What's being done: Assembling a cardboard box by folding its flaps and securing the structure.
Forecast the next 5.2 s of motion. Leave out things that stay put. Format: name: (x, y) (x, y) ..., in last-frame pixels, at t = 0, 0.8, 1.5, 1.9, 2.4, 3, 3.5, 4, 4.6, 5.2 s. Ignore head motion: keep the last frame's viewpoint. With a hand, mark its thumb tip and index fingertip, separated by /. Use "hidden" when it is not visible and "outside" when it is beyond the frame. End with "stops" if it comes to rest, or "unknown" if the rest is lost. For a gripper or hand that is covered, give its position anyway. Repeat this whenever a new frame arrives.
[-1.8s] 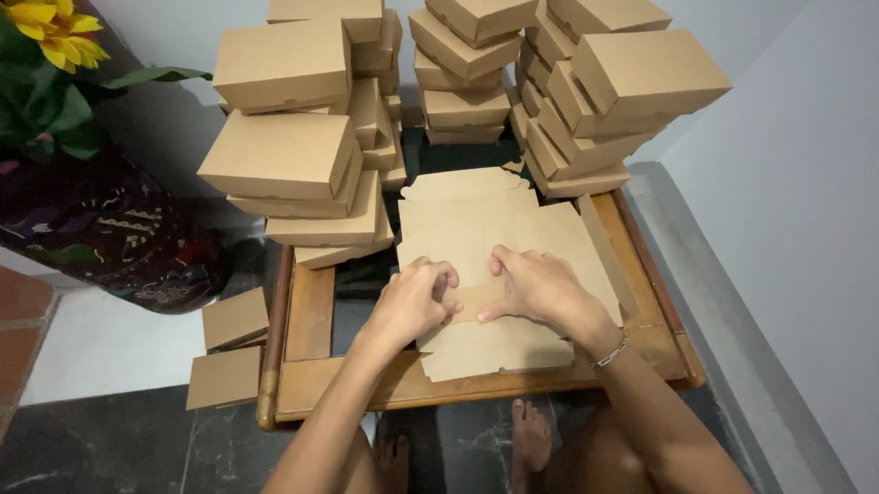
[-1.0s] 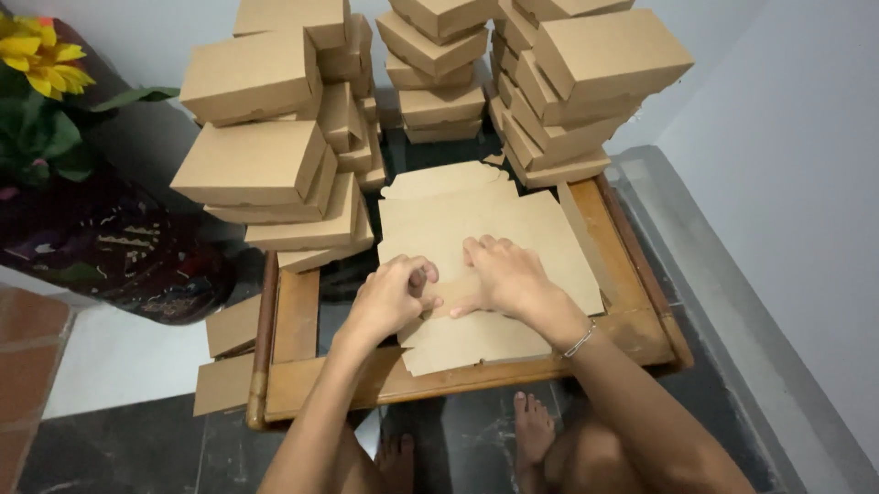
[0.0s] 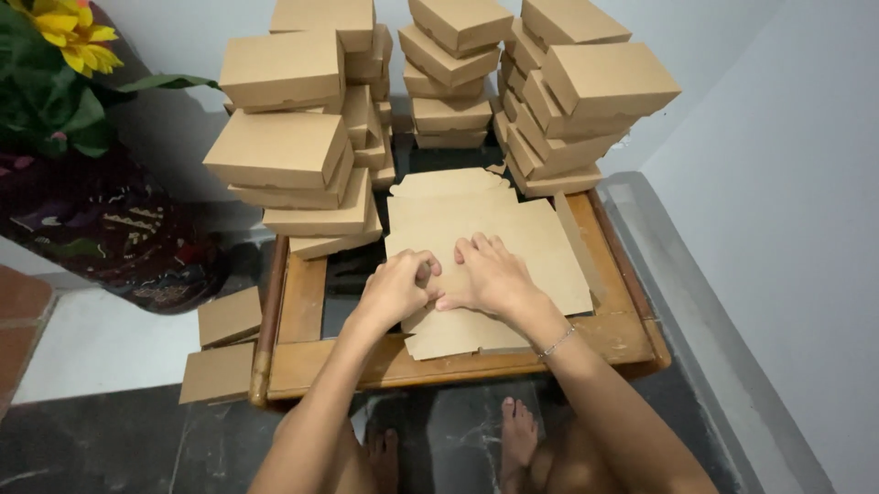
flat brown cardboard box blank: (486, 255) (483, 251) (483, 252) (485, 252) (485, 254) (480, 251) (483, 254) (477, 255) (459, 268) (460, 267)
left hand: (433, 297)/(435, 281) (434, 295)/(436, 280) (434, 296)/(436, 279) (434, 292)/(436, 280) (434, 289)/(436, 278) (437, 286)/(438, 278) (443, 275)/(436, 281) (445, 284)/(436, 288) (446, 315)/(453, 314) (461, 319)/(456, 317)
right hand: (443, 310)/(461, 266) (473, 308)/(483, 260) (476, 304)/(486, 258) (455, 308)/(467, 261) (460, 307)/(472, 259) (479, 300)/(494, 252) (435, 308)/(448, 258) (481, 354)/(482, 261) (479, 333)/(475, 321) (477, 323)/(480, 329)

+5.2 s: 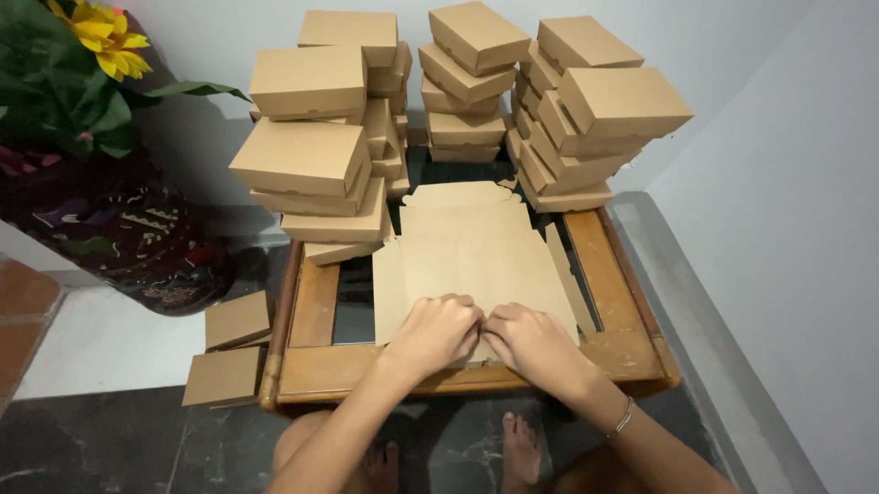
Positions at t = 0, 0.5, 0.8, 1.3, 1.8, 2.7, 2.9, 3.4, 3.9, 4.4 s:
left hand: (472, 330)/(467, 328) (469, 330)/(470, 324) (469, 330)/(471, 324) (468, 327)/(468, 331) (467, 332)/(468, 325) (468, 333)/(472, 322) (474, 327)/(469, 325) (478, 319)/(470, 317) (509, 317)/(507, 294) (413, 278)/(392, 237)
right hand: (488, 334)/(491, 340) (489, 323)/(498, 332) (486, 327)/(493, 312) (490, 334)/(503, 306) (481, 334)/(499, 304) (496, 342)/(505, 297) (479, 333)/(494, 293) (541, 373)/(527, 315) (557, 357)/(531, 328) (575, 362)/(550, 342)

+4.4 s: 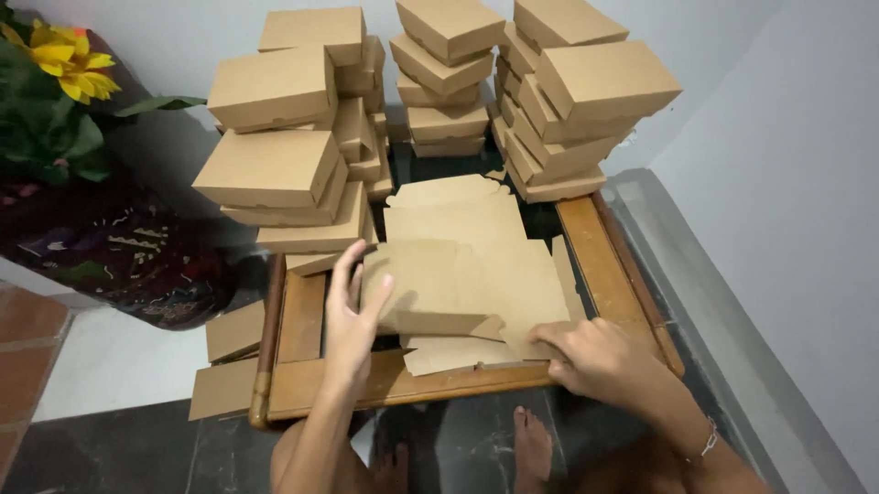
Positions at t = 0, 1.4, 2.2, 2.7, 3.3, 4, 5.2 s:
flat brown cardboard box blank: (464, 285) (422, 269) stops
left hand: (391, 286)/(368, 244) (488, 347)/(485, 305) (469, 334)/(473, 329) (453, 330)/(468, 321) (446, 328)/(464, 314) (461, 320)/(466, 316) (469, 325)/(471, 310)
right hand: (567, 363)/(541, 343) (481, 348)/(486, 336) (511, 334)/(506, 330) (506, 316)/(509, 328) (495, 314)/(504, 326) (502, 334)/(516, 306) (474, 309)/(477, 292)

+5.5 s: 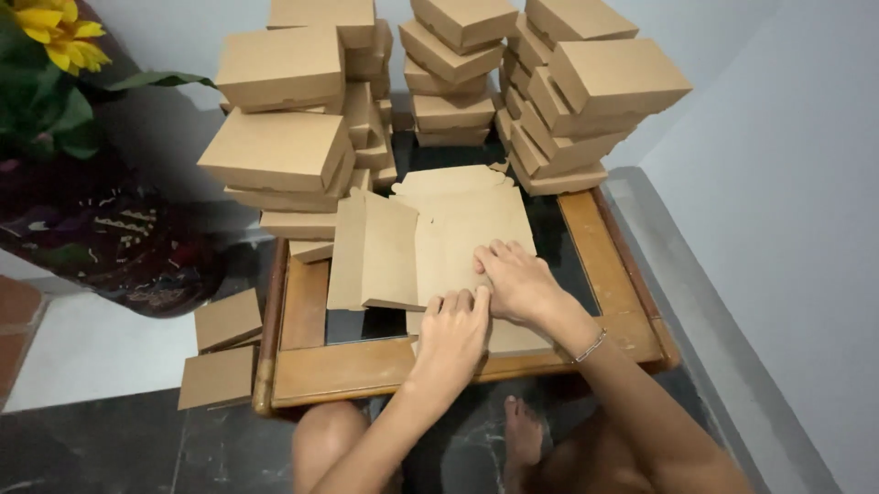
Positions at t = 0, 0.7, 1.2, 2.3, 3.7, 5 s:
flat brown cardboard box blank: (431, 252) (436, 250) (437, 247) (432, 252) (458, 257) (420, 262)
left hand: (476, 312)/(480, 296) (479, 316)/(481, 303) (482, 334)/(484, 299) (463, 327)/(468, 290) (434, 295)/(372, 253) (421, 311)/(320, 294)
right hand: (486, 294)/(486, 274) (511, 315)/(521, 272) (504, 310)/(519, 266) (478, 307)/(487, 266) (510, 328)/(513, 331) (497, 355)/(485, 304)

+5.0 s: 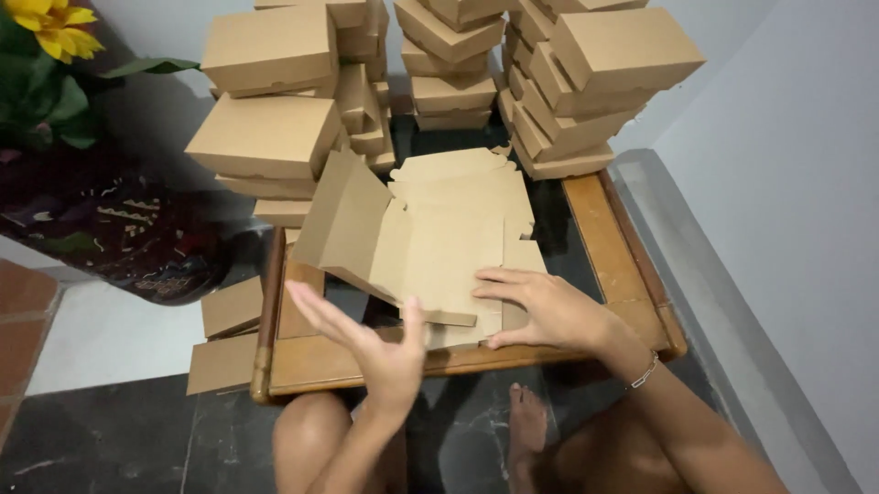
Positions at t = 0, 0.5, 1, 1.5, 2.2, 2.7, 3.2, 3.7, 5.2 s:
left hand: (411, 304)/(305, 289) (482, 326)/(479, 303) (485, 323)/(483, 312) (482, 318)/(476, 312) (485, 320)/(484, 306) (489, 323)/(483, 304) (486, 322)/(482, 303) (483, 322)/(480, 296) (313, 304)/(315, 270)
right hand: (491, 348)/(480, 295) (500, 324)/(503, 314) (498, 316)/(507, 320) (486, 314)/(498, 313) (494, 320)/(506, 295) (486, 319)/(503, 291) (504, 315)/(512, 286) (497, 318)/(510, 287) (494, 320)/(494, 317)

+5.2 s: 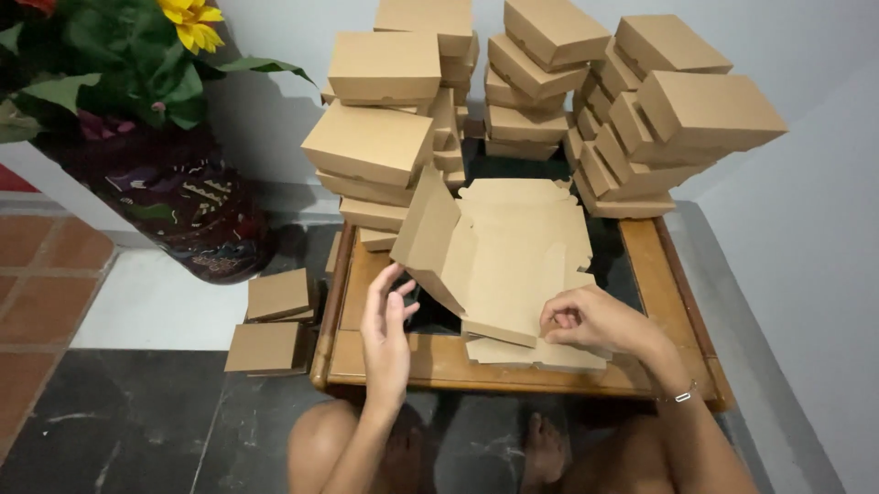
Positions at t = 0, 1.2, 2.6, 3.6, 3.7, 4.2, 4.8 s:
flat brown cardboard box blank: (481, 268) (523, 260) (512, 256) (566, 287) (568, 290) (584, 295) (591, 287)
left hand: (396, 296)/(399, 265) (393, 274)/(460, 255) (496, 300)/(486, 294) (481, 340)/(491, 322) (477, 331)/(489, 321) (472, 307)/(483, 306) (490, 301)/(489, 297)
right hand: (552, 341)/(552, 339) (620, 267)/(624, 267) (453, 320)/(458, 271) (529, 337)/(517, 309) (533, 338)/(520, 310) (534, 342)/(525, 312) (503, 312)/(501, 295)

